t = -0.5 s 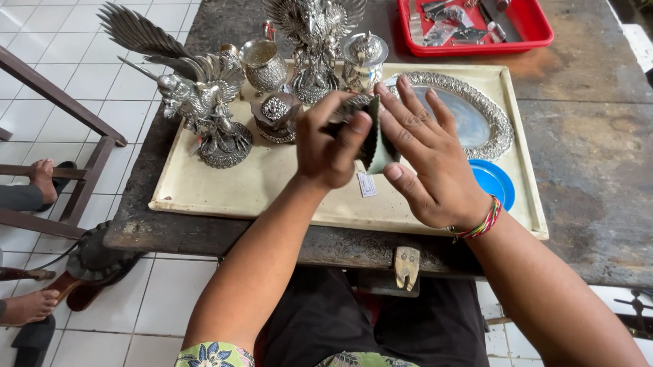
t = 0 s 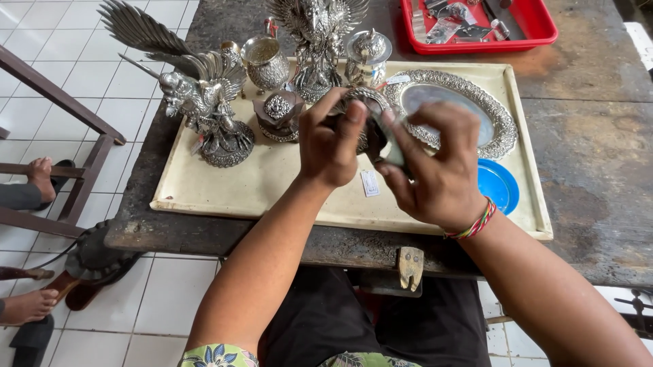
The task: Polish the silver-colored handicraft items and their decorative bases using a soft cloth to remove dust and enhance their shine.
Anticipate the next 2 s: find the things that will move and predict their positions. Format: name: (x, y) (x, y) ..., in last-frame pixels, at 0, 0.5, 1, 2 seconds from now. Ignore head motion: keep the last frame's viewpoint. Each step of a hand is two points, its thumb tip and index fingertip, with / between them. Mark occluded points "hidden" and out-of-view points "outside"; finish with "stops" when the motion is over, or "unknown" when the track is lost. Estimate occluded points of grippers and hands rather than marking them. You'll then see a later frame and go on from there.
ornate silver and dark wood box: (362, 120) (372, 134) (366, 131) (373, 150)
gray-green polishing cloth: (394, 145) (397, 130) (383, 124) (379, 133)
left hand: (356, 111)/(367, 121) (385, 123)/(379, 124) (373, 122)/(381, 114) (387, 137)/(382, 139)
right hand: (381, 167)/(388, 113) (387, 171)/(388, 98) (383, 187)/(377, 110) (400, 180)/(378, 120)

